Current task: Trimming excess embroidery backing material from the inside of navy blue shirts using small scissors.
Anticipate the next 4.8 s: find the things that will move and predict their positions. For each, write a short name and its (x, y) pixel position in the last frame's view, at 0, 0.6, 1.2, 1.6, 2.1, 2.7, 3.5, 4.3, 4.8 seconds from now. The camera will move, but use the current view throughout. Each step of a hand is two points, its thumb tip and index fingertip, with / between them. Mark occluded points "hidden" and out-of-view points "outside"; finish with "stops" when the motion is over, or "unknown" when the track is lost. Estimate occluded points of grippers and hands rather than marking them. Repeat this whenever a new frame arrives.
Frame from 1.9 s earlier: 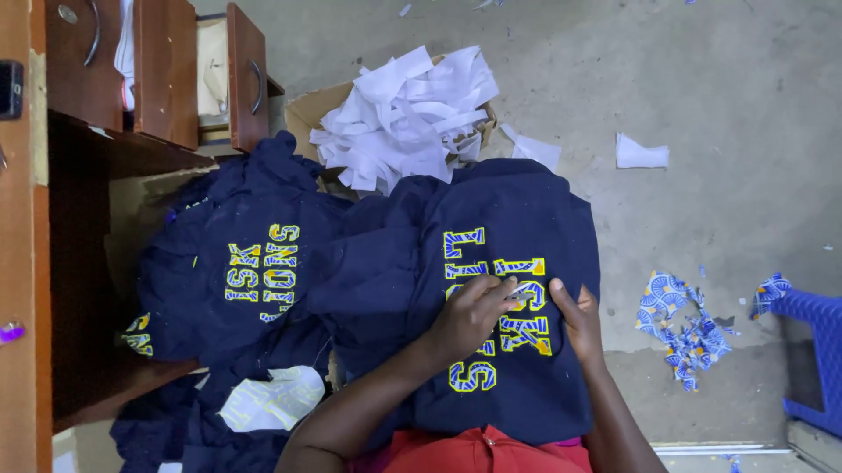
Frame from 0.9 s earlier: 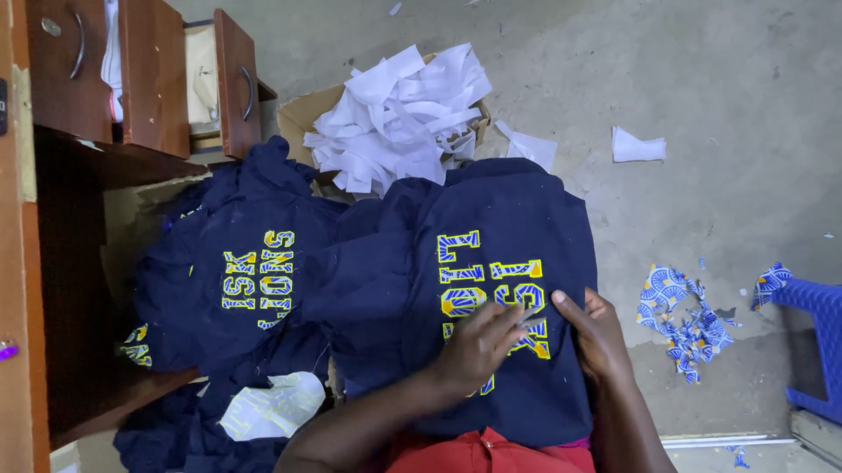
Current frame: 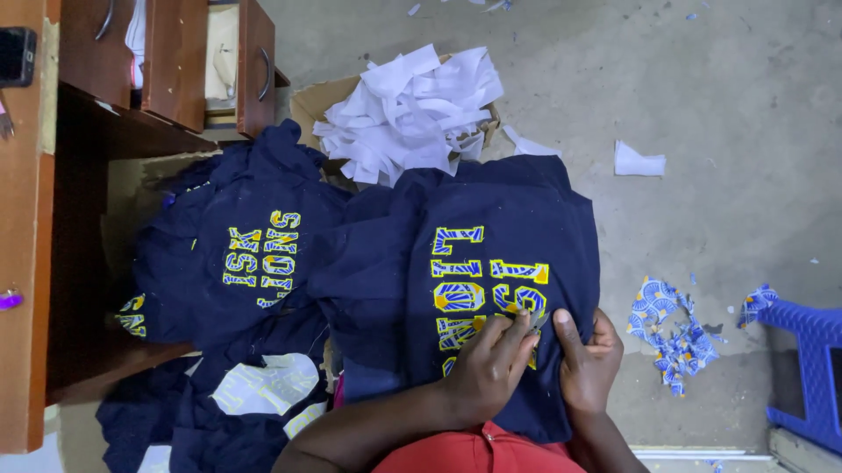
small metal thread snips: (533, 323) (531, 327) (509, 306) (518, 309) (517, 312) (507, 306) (524, 323) (513, 320) (510, 326)
left hand: (533, 344)/(529, 311) (533, 343)/(529, 313) (505, 322)/(508, 296) (510, 325)/(517, 297) (512, 321)/(519, 303) (508, 318)/(509, 298) (523, 333)/(526, 319) (510, 327)/(516, 308) (509, 332)/(510, 321)
right hand: (562, 317)/(560, 317) (564, 320)/(566, 329) (552, 323)/(543, 318) (559, 311)/(544, 307) (562, 312)/(549, 311) (565, 310)/(561, 318) (559, 306)/(556, 316) (543, 309)/(548, 313) (545, 315)/(552, 321)

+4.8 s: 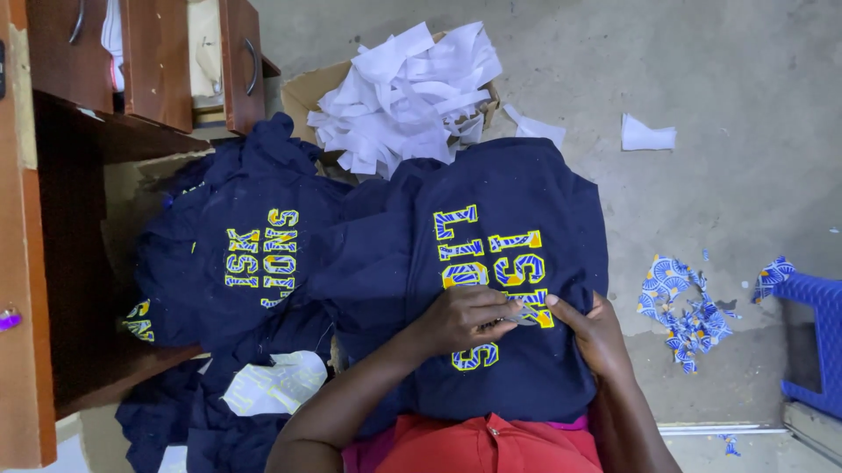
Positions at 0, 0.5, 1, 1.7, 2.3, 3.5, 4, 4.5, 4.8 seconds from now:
small metal thread snips: (516, 315) (518, 316) (519, 314) (523, 318) (525, 316) (521, 320) (527, 319) (521, 314) (505, 276)
left hand: (514, 321)/(515, 310) (515, 323)/(519, 311) (513, 317)/(517, 310) (517, 322)/(519, 312) (517, 321)/(520, 316) (517, 325)/(523, 318) (520, 328)/(522, 315) (515, 320)/(522, 312) (507, 289)/(507, 268)
right hand: (552, 301)/(560, 306) (547, 300)/(555, 308) (547, 305)/(554, 312) (547, 308)/(553, 316) (547, 309)/(554, 319) (564, 297)/(560, 309) (568, 297)/(564, 304) (566, 298)/(563, 304) (527, 334)/(530, 308)

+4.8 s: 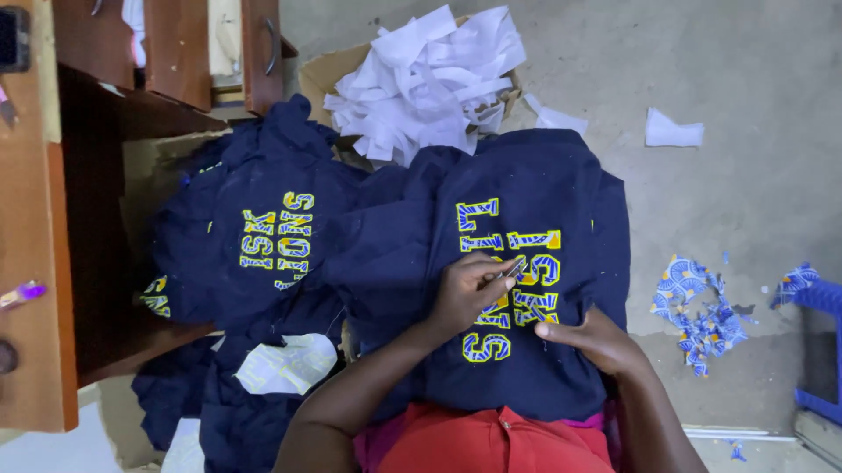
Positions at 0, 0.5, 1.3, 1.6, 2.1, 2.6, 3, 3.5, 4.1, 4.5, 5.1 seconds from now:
small metal thread snips: (510, 269) (515, 307) (523, 317) (528, 319) (529, 320) (531, 324) (523, 346) (530, 369) (519, 382) (507, 330) (508, 318)
left hand: (513, 282)/(512, 262) (511, 315)/(513, 302) (517, 327)/(522, 307) (523, 327)/(527, 313) (527, 330)/(529, 309) (527, 332)/(530, 311) (536, 355)/(533, 305) (527, 367)/(547, 330) (523, 381)/(546, 363) (507, 330)/(537, 305) (510, 325)/(516, 283)
right hand: (531, 328)/(534, 302) (565, 313)/(559, 300) (556, 305)/(555, 287) (566, 311)/(568, 289) (565, 314)/(570, 282) (560, 312)/(566, 279) (566, 313)/(562, 289) (568, 318)/(562, 309) (561, 316)/(564, 279) stops

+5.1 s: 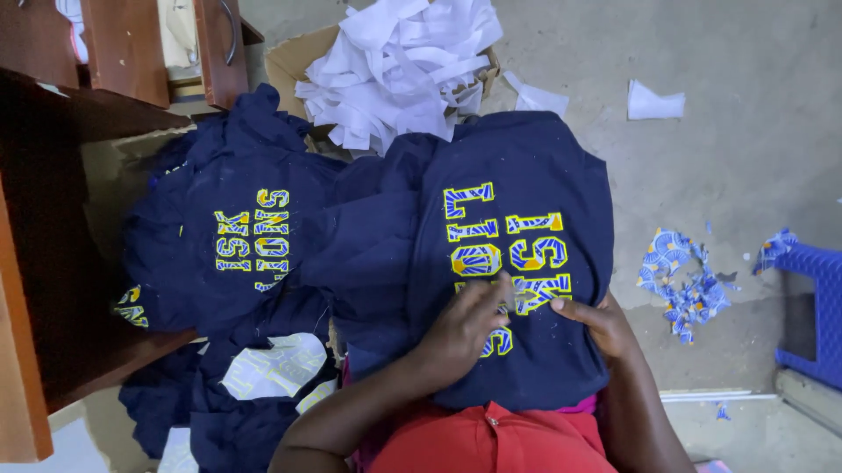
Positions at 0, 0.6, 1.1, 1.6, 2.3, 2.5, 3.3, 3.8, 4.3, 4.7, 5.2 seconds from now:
small metal thread snips: (503, 310) (514, 312) (519, 317) (518, 314) (526, 313) (494, 289) (489, 317) (493, 319) (500, 323) (527, 388) (458, 300)
left hand: (505, 318)/(511, 275) (506, 330)/(512, 291) (507, 333)/(516, 301) (510, 331)/(514, 298) (512, 331)/(520, 300) (490, 305)/(498, 275) (492, 326)/(509, 302) (493, 324)/(512, 301) (502, 327)/(520, 306) (512, 380)/(549, 376) (478, 304)/(487, 291)
right hand: (557, 308)/(557, 271) (561, 306)/(556, 269) (560, 306)/(554, 270) (560, 307)/(554, 273) (562, 306)/(556, 272) (561, 302)/(557, 278) (539, 329)/(538, 298) (540, 329)/(539, 295) (565, 291)/(560, 279) (580, 268)/(568, 264) (622, 285)/(599, 284)

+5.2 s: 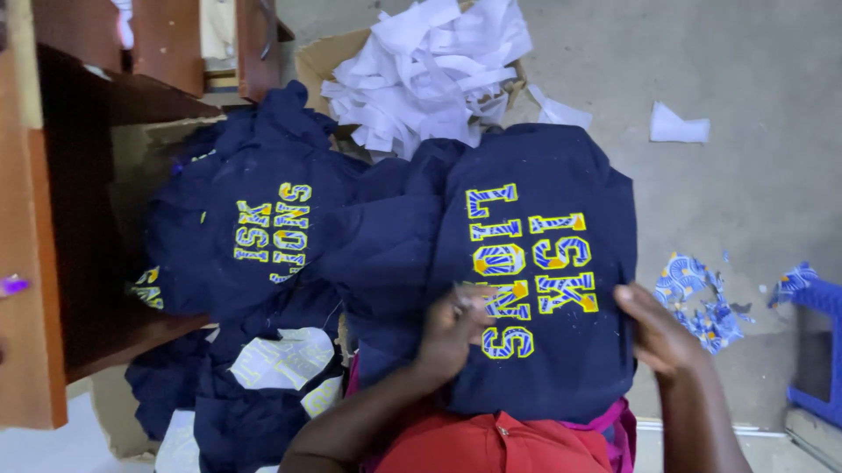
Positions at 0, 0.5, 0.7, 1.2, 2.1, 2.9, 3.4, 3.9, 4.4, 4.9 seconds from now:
navy shirt with ISK LIONS lettering: (516, 246) (501, 236) (512, 234) (517, 231) (503, 235) stops
small metal thread snips: (462, 302) (461, 346) (533, 398) (519, 376) (496, 340) (502, 338) stops
left hand: (481, 307)/(490, 294) (482, 356)/(482, 354) (539, 397)/(539, 388) (497, 315)/(500, 282) (497, 350)/(502, 322) (503, 350)/(509, 324) (495, 339)/(505, 326) (494, 340)/(505, 323) (492, 351)/(500, 327) (495, 348)/(501, 321)
right hand: (625, 291)/(602, 290) (575, 376)/(582, 418) (600, 348)/(563, 326) (573, 348)/(577, 327) (537, 341)/(540, 323) (540, 341)/(536, 326) (548, 333)/(552, 302) (549, 335)/(551, 312) (570, 335)/(560, 319) (566, 338)/(559, 314)

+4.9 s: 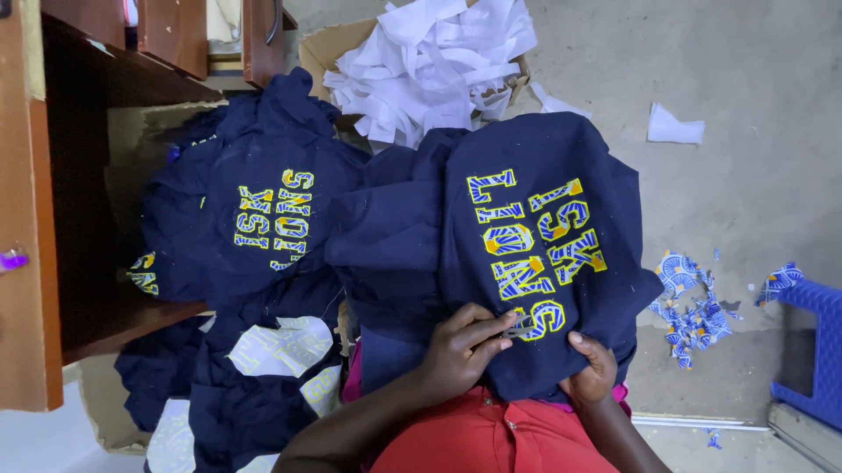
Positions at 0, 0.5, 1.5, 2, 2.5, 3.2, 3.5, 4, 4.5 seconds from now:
navy shirt with ISK LIONS lettering: (518, 239) (517, 241) (522, 237) (554, 262) (547, 251) (510, 258) (498, 253) (518, 252) (501, 251)
small metal thread snips: (514, 328) (517, 325) (518, 324) hidden hidden (543, 380) (540, 364) (538, 343) (542, 328)
left hand: (506, 343)/(514, 317) (507, 336)/(517, 315) (505, 336)/(522, 317) (532, 352)/(520, 264) (536, 368)/(545, 328) (522, 351)/(534, 332) (547, 346)/(538, 321) (533, 357)/(550, 309) (535, 342)/(544, 319)
right hand: (573, 341)/(568, 317) (572, 343)/(567, 313) (583, 338)/(563, 297) (637, 359)/(633, 308) (704, 317)/(683, 294) (660, 216)/(646, 219) (658, 317)/(595, 343) (601, 323)/(599, 306) (586, 323)/(574, 302)

